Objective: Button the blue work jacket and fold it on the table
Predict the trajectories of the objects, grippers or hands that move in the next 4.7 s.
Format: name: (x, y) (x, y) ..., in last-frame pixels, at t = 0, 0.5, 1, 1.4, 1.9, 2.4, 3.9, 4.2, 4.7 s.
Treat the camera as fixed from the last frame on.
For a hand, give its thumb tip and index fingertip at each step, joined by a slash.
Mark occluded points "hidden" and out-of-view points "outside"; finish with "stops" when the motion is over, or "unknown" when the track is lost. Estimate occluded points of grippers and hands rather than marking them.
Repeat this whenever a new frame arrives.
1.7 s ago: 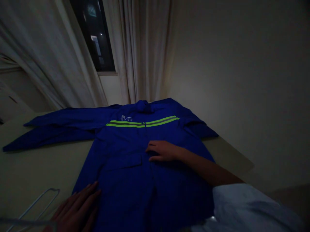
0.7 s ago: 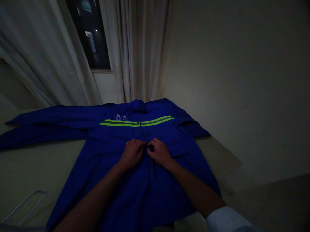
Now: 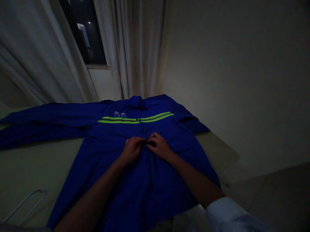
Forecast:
left hand: (140, 142)/(146, 140) (144, 142)/(146, 142) (143, 140)/(145, 141) (144, 139)/(146, 141) (145, 139)/(146, 141) (146, 140)/(147, 141) (139, 175)/(145, 158) (142, 136)/(143, 134) (147, 143)/(147, 144)
right hand: (147, 146)/(147, 144) (146, 146)/(147, 143) (147, 144)/(146, 144) (147, 143)/(147, 144) (146, 142)/(147, 143) (147, 142)/(149, 144) (147, 143)/(149, 144) (148, 143)/(149, 144) (155, 142)/(149, 145)

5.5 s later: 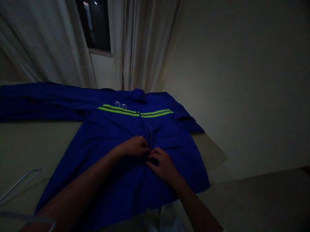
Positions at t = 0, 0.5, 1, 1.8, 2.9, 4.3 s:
left hand: (149, 150)/(144, 155) (153, 149)/(145, 154) (153, 147)/(146, 152) (153, 146)/(147, 151) (152, 146)/(148, 151) (157, 141)/(151, 149)
right hand: (147, 161)/(146, 160) (150, 158)/(147, 158) (152, 155)/(150, 156) (151, 154)/(150, 155) (151, 154)/(149, 155) (150, 154)/(154, 151)

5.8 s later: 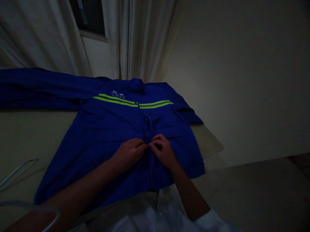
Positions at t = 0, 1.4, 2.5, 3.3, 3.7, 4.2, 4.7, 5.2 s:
left hand: (144, 150)/(147, 148) (143, 152)/(144, 155) (144, 150)/(143, 149) (146, 149)/(144, 150) (145, 150)/(143, 151) (145, 150)/(144, 150) (140, 139)/(140, 134) (140, 128)/(139, 129)
right hand: (150, 143)/(150, 147) (149, 147)/(148, 147) (150, 146)/(147, 146) (151, 148)/(148, 146) (151, 148)/(147, 146) (150, 149)/(147, 145) (155, 150)/(148, 143) (145, 128)/(144, 127)

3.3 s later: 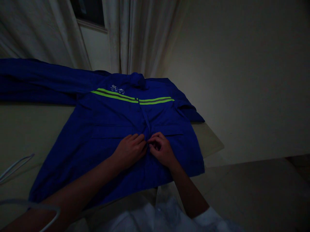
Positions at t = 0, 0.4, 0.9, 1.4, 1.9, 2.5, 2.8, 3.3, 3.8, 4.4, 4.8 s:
left hand: (145, 146)/(143, 147) (145, 147)/(142, 148) (144, 147)/(144, 147) (139, 136)/(139, 131) (140, 125)/(138, 125) (137, 125)/(138, 124) (137, 125)/(138, 125) (140, 127)/(143, 127) (140, 127)/(144, 124) (139, 125)/(141, 127) (139, 123)/(140, 125)
right hand: (150, 145)/(147, 143) (151, 145)/(147, 144) (150, 146)/(147, 142) (154, 147)/(148, 141) (145, 125)/(144, 123) (147, 126)/(139, 122) (147, 126)/(142, 124) (147, 124)/(145, 123) (145, 123)/(145, 122) (146, 126)/(144, 124) (146, 126)/(144, 124)

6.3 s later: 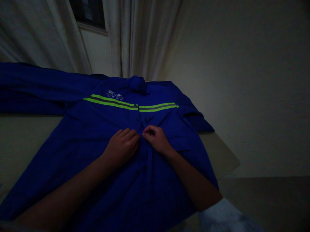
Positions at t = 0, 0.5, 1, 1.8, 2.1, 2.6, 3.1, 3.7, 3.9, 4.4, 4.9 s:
left hand: (136, 139)/(139, 141) (137, 140)/(137, 138) (139, 140)/(137, 141) (137, 124)/(136, 126) (136, 120)/(137, 120) stops
right hand: (142, 134)/(143, 136) (140, 137)/(141, 138) (141, 138)/(142, 139) (149, 121)/(145, 116) (142, 119)/(145, 118) (143, 119)/(141, 119) (143, 120)/(140, 119) (143, 120)/(139, 120) stops

